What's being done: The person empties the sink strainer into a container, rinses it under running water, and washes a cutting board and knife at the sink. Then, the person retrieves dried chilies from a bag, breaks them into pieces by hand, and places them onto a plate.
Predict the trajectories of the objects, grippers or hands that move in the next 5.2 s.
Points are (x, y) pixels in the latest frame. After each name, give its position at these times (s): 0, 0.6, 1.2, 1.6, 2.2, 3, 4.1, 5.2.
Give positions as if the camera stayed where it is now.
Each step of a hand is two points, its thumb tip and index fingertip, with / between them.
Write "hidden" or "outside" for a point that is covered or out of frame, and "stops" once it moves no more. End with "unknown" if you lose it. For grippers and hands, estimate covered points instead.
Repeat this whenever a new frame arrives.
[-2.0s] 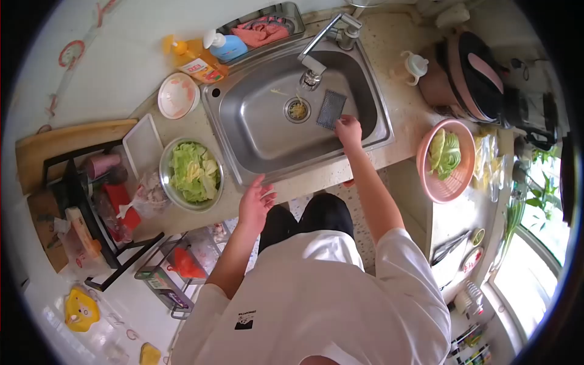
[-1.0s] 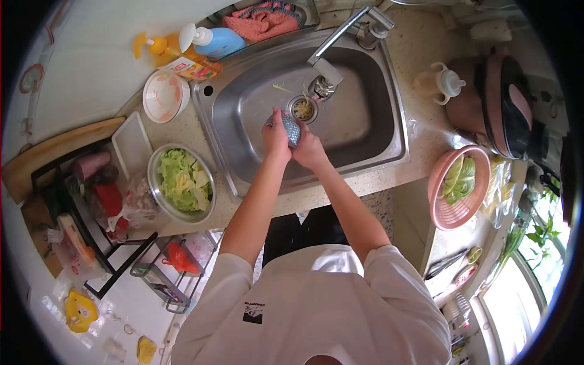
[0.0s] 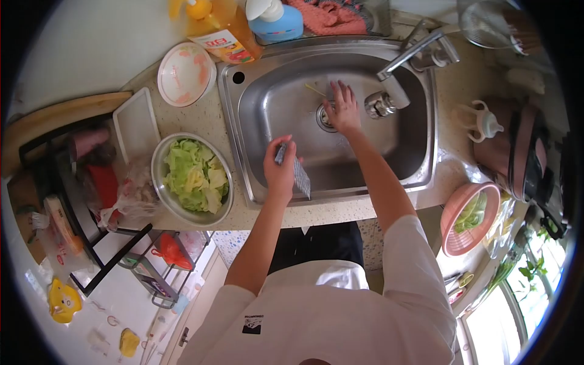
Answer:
blue-grey scouring cloth: (294, 171) (283, 176) (284, 179) (288, 137) (291, 124) (308, 152) hidden hidden
round metal sink strainer: (328, 117) (328, 117) (328, 117) (331, 116) (338, 117) (377, 181) (366, 201) (363, 188)
left hand: (293, 143)/(289, 138) (282, 155)/(280, 149) (283, 155)/(281, 148) (298, 136)/(285, 119) (305, 129)/(293, 109) (352, 181)/(356, 171) (372, 198)/(370, 199) (364, 195)/(371, 186)
right hand: (324, 102)/(333, 81) (330, 110)/(337, 85) (333, 129)/(334, 122) (332, 137)/(335, 127) (348, 134)/(343, 126) (382, 206)/(380, 196) (368, 214)/(371, 211) (358, 204)/(367, 201)

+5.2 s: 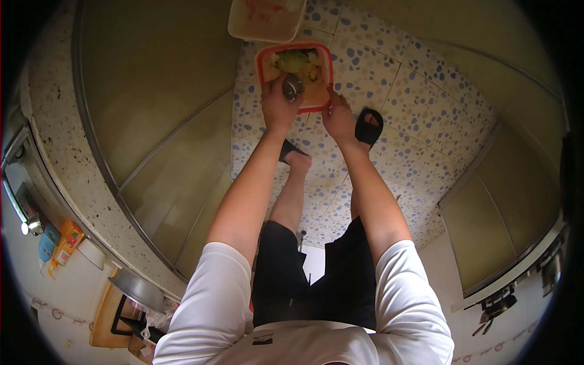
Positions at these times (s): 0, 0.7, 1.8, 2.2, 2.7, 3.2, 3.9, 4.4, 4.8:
round metal sink strainer: (292, 89) (284, 96) (303, 105) (325, 88) (321, 91) (304, 95) (296, 96) (276, 131) (243, 187)
left hand: (300, 94)/(285, 74) (293, 102)/(275, 82) (313, 111)/(296, 88) (289, 120)/(275, 101) (289, 127)/(278, 110) (288, 138)/(281, 123) (280, 144)/(275, 132) (272, 133)/(267, 115) (232, 186)/(228, 154)
right hand: (327, 107)/(331, 86) (326, 96)/(329, 91) (306, 114)/(308, 89) (321, 98)/(332, 74) (321, 103)/(328, 84) (307, 108)/(308, 96) (304, 98)/(298, 97) (288, 169)/(280, 155) (263, 252)/(248, 235)

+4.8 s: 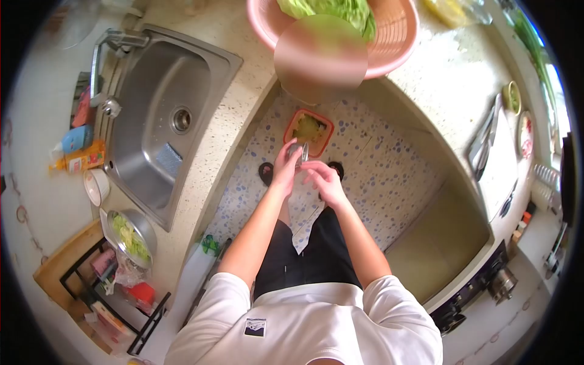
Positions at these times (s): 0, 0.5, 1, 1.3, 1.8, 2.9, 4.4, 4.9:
round metal sink strainer: (299, 153) (222, 168) (165, 132) (163, 121) (164, 114) (157, 116) (172, 119) (178, 119)
left hand: (298, 149)/(296, 139) (183, 182)/(190, 159) (134, 140)/(144, 131) (132, 128)/(139, 120) (137, 119)/(145, 108) (134, 122)/(138, 108) (158, 127)/(139, 111) (139, 123)/(149, 112)
right hand: (310, 172)/(304, 166) (245, 170)/(244, 166) (123, 78)/(113, 66) (125, 66)/(117, 52) (135, 111)/(139, 108) (129, 124)/(136, 111) (175, 104)/(177, 105) (153, 101)/(150, 107)

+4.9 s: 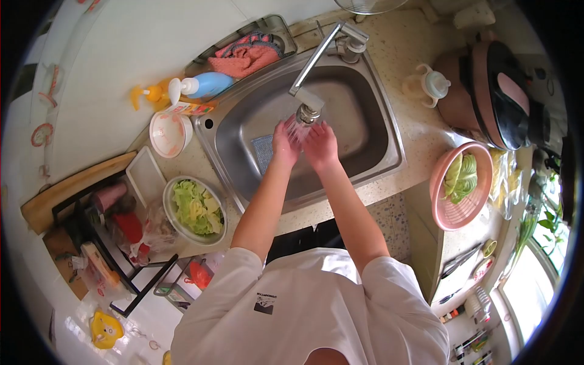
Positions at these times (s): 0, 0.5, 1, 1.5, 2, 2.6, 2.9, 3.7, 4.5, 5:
left hand: (283, 119)/(296, 115) (272, 139)/(301, 133) (283, 191)/(270, 173) (251, 167)/(277, 158) (272, 206)/(271, 183) (266, 218)/(265, 196) (316, 278)/(319, 250) unknown
right hand: (322, 122)/(309, 118) (310, 138)/(309, 124) (326, 67)/(325, 59) (331, 162)/(327, 157) (357, 230)/(356, 217) (404, 314)/(408, 307) (401, 332)/(407, 330) outside outside outside

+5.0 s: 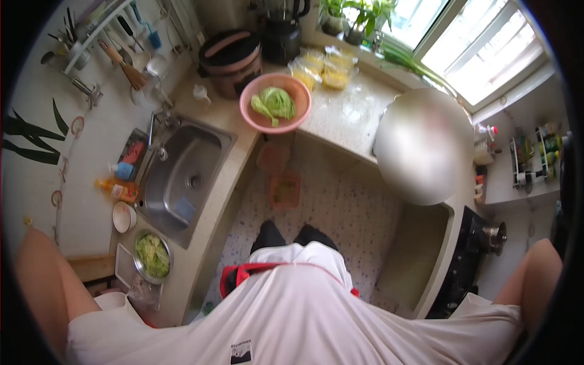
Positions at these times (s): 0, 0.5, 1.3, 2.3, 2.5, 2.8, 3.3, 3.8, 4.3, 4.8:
white cutting board with grey rim: (411, 153) (411, 153) (411, 153) (411, 153) (411, 153) (411, 151) (414, 157) (400, 166) (303, 219) (272, 211)
black-handled kitchen knife: (389, 137) (389, 137) (389, 137) (389, 137) (389, 135) (384, 136) (416, 163) (410, 165) (339, 191) (286, 221)
left hand: outside/(331, 296) (278, 361)/(340, 271) outside/(333, 340) (357, 171)/(354, 167) (378, 145)/(372, 142) (379, 143)/(372, 137) (388, 152)/(388, 155) (378, 175)/(379, 166) (282, 260)/(278, 243) (278, 235)/(268, 232)
right hand: (386, 201)/(379, 168) (383, 198)/(375, 171) (464, 204)/(449, 159) (386, 193)/(392, 188) (392, 156)/(399, 154) (391, 152)/(396, 152) (423, 178)/(423, 179) (418, 182)/(417, 185) (357, 209)/(355, 213) (307, 221)/(309, 221)

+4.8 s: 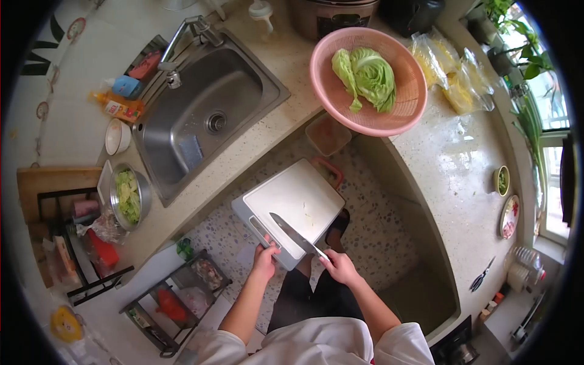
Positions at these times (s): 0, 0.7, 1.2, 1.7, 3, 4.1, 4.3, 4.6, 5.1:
white cutting board with grey rim: (290, 210) (291, 213) (289, 212) (294, 217) (289, 222) (281, 218) (282, 218) (283, 216) (278, 212)
black-handled kitchen knife: (297, 237) (323, 207) (306, 226) (316, 209) (308, 213) (334, 209) (330, 211) (304, 244) (315, 214)
left hand: (277, 251)/(270, 235) (281, 249)/(273, 234) (287, 245)/(280, 230) (291, 249)/(284, 234) (286, 260)/(276, 244) (278, 262)/(267, 242) (278, 258)/(267, 240) (283, 253)/(272, 237) (282, 253)/(269, 236)
right hand: (321, 259)/(324, 257) (336, 219)/(339, 224) (328, 245)/(329, 243) (328, 226)/(331, 227) (324, 232)/(328, 234) (343, 223)/(347, 225) (342, 227)/(344, 231) (336, 253)/(337, 254) (337, 230)/(341, 230)

